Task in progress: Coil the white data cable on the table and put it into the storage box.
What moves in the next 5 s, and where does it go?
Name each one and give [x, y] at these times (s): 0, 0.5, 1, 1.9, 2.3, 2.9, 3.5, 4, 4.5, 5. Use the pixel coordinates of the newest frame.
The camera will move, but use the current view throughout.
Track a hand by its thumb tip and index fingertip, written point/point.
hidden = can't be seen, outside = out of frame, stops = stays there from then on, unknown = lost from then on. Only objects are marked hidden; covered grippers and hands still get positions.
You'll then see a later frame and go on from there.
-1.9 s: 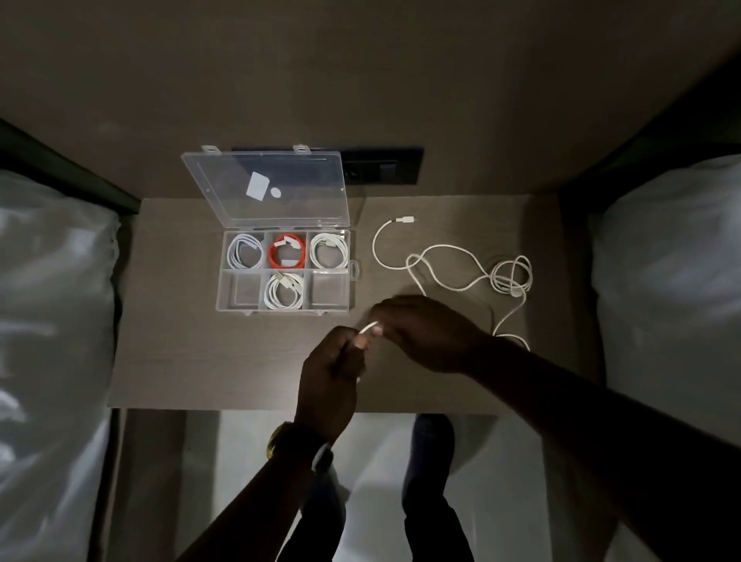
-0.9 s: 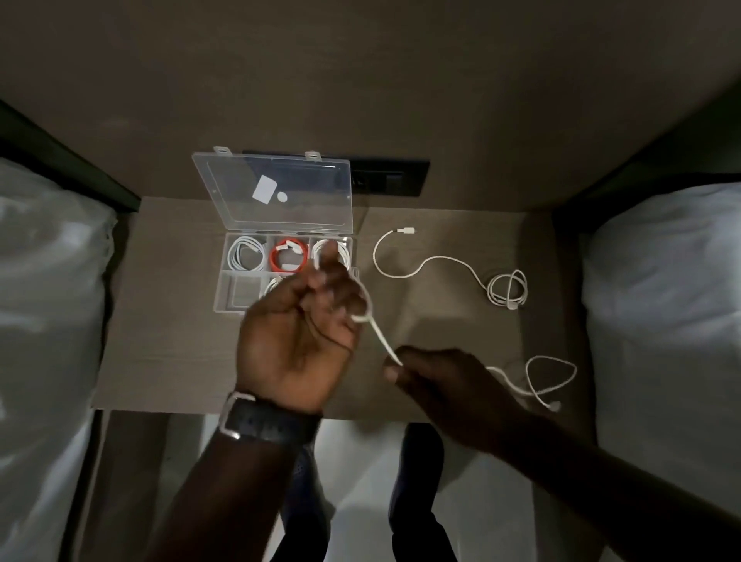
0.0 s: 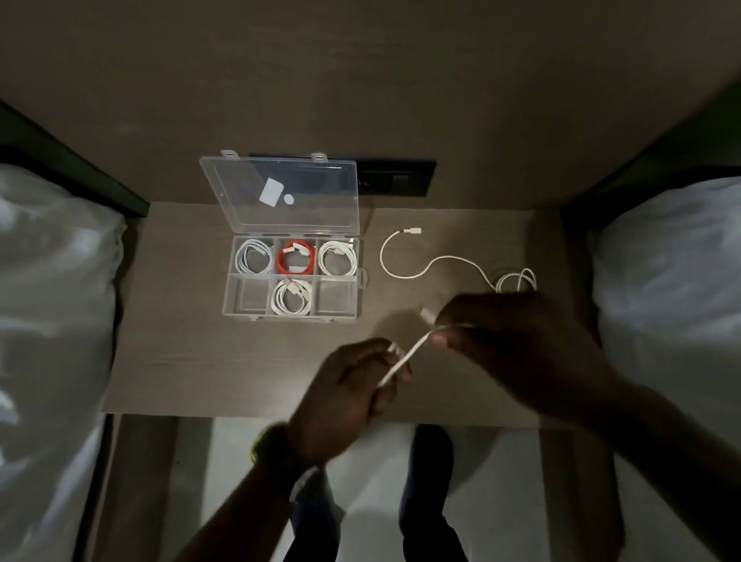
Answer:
white data cable: [399, 364] [231, 286] [376, 340] [334, 338] [336, 346] [334, 294] [339, 307] stops
left hand: [396, 353]/[403, 380] [216, 265]/[238, 263] [355, 331]/[372, 363] [336, 340]/[349, 351] [325, 331]/[344, 346] [307, 290]/[321, 282] [324, 298]/[332, 292] [331, 304]/[331, 305] [329, 312]/[336, 306] [324, 314]/[332, 305]

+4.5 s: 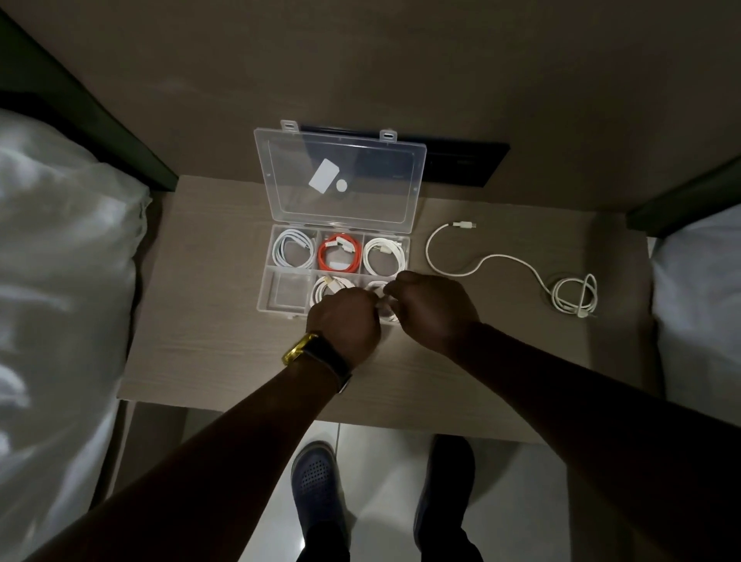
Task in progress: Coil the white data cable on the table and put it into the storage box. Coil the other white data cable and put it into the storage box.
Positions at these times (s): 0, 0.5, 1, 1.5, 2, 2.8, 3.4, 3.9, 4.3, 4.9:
white data cable: [542, 282] [542, 282] [542, 282] [542, 282] [542, 282] [538, 289] [706, 314] outside [715, 276] outside
left hand: [373, 307]/[379, 301] [369, 309]/[376, 300] [362, 288]/[365, 285] [365, 286]/[371, 285] [364, 303]/[370, 284] [367, 296]/[375, 279] [531, 251]/[555, 250] [558, 312]/[581, 329] [451, 193]/[473, 177] [472, 174]/[506, 167]
right hand: [392, 301]/[388, 300] [400, 291]/[396, 283] [401, 299]/[398, 290] [401, 288]/[401, 297] [394, 310]/[397, 286] [443, 278]/[444, 272] [559, 269]/[546, 268] [637, 224]/[596, 233] [550, 386]/[530, 383] [540, 392]/[528, 388]

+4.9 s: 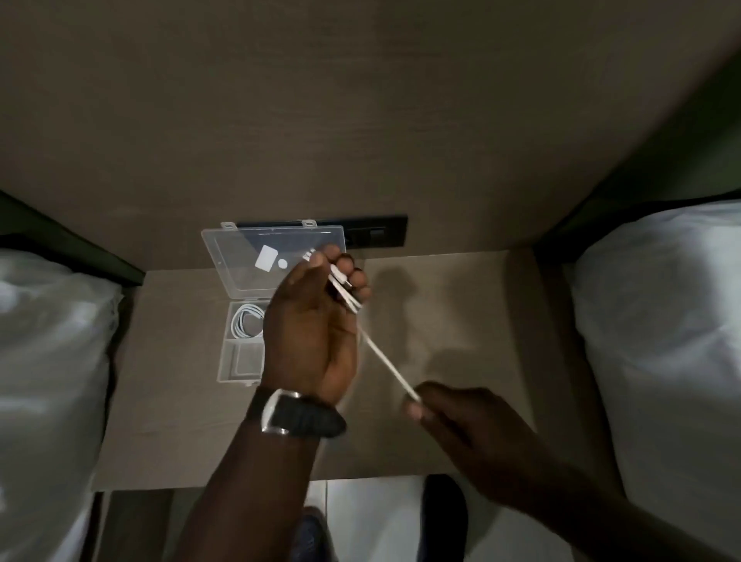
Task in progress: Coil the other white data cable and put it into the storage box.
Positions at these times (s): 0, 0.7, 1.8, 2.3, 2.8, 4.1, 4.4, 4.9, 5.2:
white data cable: [352, 304] [372, 286] [387, 352] [375, 376] [326, 407] [204, 414] [193, 413] [198, 386] [204, 362]
left hand: [332, 261]/[347, 257] [379, 300]/[397, 305] [403, 352]/[427, 348] [386, 375]/[408, 372] [351, 389]/[351, 411] [239, 398]/[243, 404] [219, 393]/[224, 394] [202, 394]/[206, 379] [210, 369]/[204, 347]
right hand: [412, 421]/[419, 419] [450, 433]/[436, 417] [411, 370]/[407, 341] [389, 394]/[388, 376] [344, 412]/[347, 398] [238, 409]/[240, 397] [227, 423]/[221, 401] [246, 367]/[252, 354] [237, 345]/[234, 332]

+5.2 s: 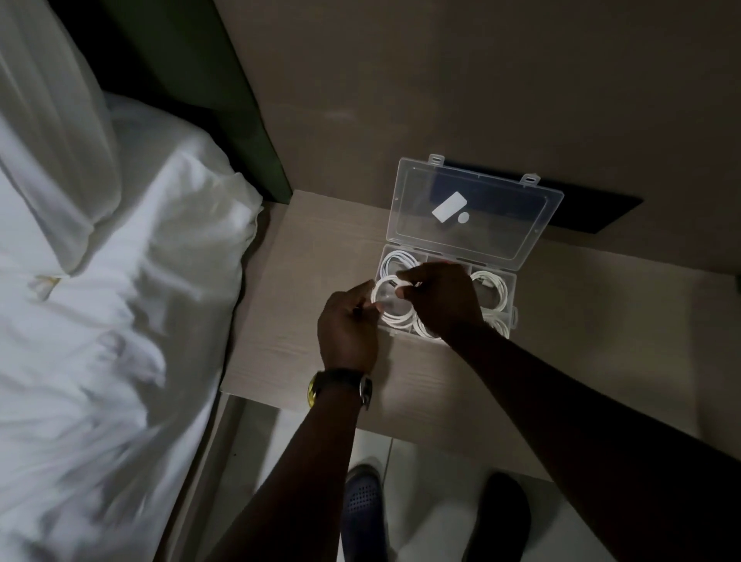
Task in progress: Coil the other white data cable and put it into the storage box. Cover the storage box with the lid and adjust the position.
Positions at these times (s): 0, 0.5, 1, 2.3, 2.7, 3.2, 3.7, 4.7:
white data cable: [394, 300] [390, 312] [394, 311] [388, 312] [389, 306] [397, 314] stops
clear plastic storage box with hinged lid: [450, 262] [450, 262] [450, 262] [450, 262] [450, 262] [450, 262] [451, 286] [443, 301]
left hand: [376, 308]/[373, 283] [398, 326]/[384, 297] [404, 319]/[380, 305] [387, 322]/[381, 308] [386, 321]/[380, 300] [373, 306]/[381, 294] [387, 194]/[404, 201] [395, 338]/[396, 301]
right hand: [401, 291]/[398, 277] [398, 307]/[396, 296] [410, 316]/[404, 305] [404, 309]/[401, 302] [405, 314]/[404, 307] [416, 311]/[413, 296] [575, 222]/[561, 231] [480, 364]/[497, 333]

